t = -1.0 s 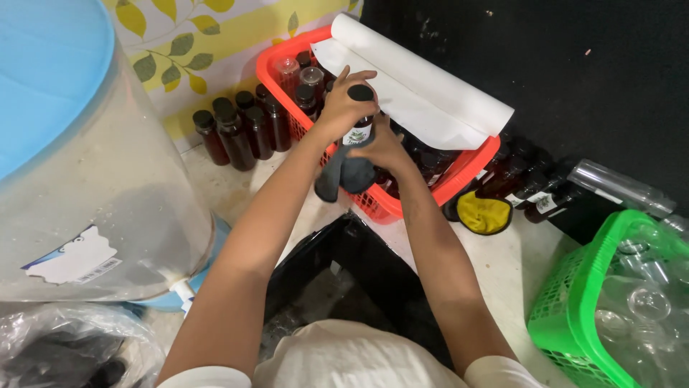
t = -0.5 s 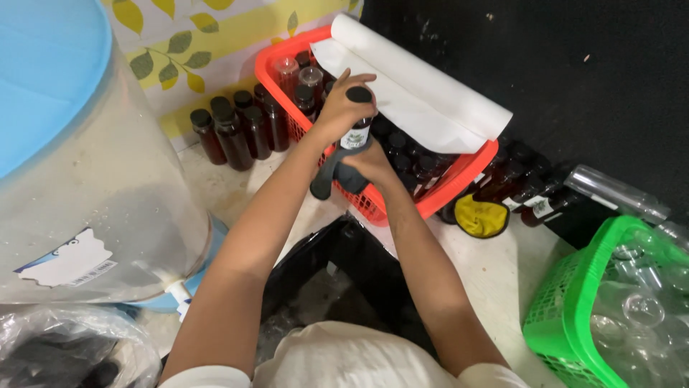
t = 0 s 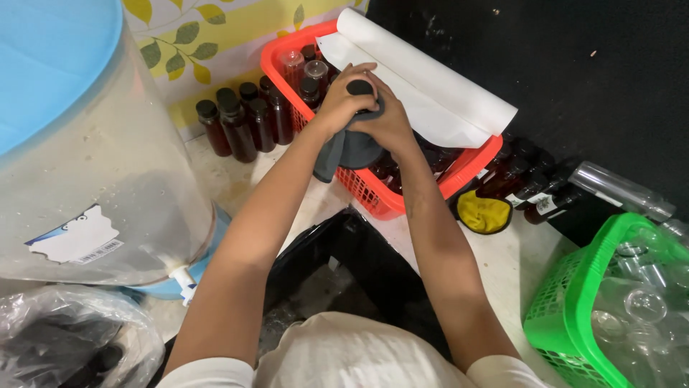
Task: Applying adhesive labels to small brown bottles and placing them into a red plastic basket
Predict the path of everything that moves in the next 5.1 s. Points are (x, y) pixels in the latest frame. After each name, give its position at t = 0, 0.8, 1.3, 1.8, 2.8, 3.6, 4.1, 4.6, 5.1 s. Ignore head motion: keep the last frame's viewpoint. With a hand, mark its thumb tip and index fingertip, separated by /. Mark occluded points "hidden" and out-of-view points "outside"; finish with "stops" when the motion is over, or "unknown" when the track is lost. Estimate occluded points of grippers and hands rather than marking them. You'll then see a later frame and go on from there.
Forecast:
labeled brown bottle with black cap: (358, 112) (365, 123) (373, 123) (369, 132) (375, 129) (378, 120) stops
dark grey cloth: (349, 149) (350, 179) (355, 168) (348, 184) (354, 176) (360, 164) (358, 165) (365, 167) (356, 154)
left hand: (377, 103)/(374, 101) (387, 110)/(385, 103) (390, 120)/(387, 113) (389, 120)/(389, 112) (399, 124)/(394, 113) (395, 111)/(396, 105) (399, 117)/(399, 108) (396, 114)/(407, 101) (393, 118)/(410, 84)
right hand: (350, 124)/(364, 72) (347, 164)/(365, 127) (352, 143)/(359, 130) (351, 170)/(360, 145) (353, 161)/(365, 139) (355, 141)/(388, 108) (363, 148)/(365, 129) (365, 139)/(377, 107) (374, 128)/(393, 96)

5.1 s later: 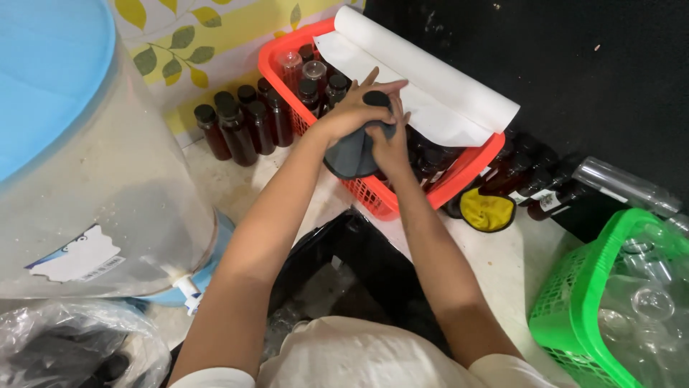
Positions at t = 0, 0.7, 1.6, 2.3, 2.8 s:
dark grey cloth: (352, 154) (357, 163) (354, 196) (355, 161) (348, 175)
right hand: (370, 127)/(389, 94) (379, 161)/(398, 131) (344, 176)/(385, 142) (342, 126)/(388, 89) (351, 152)/(364, 126)

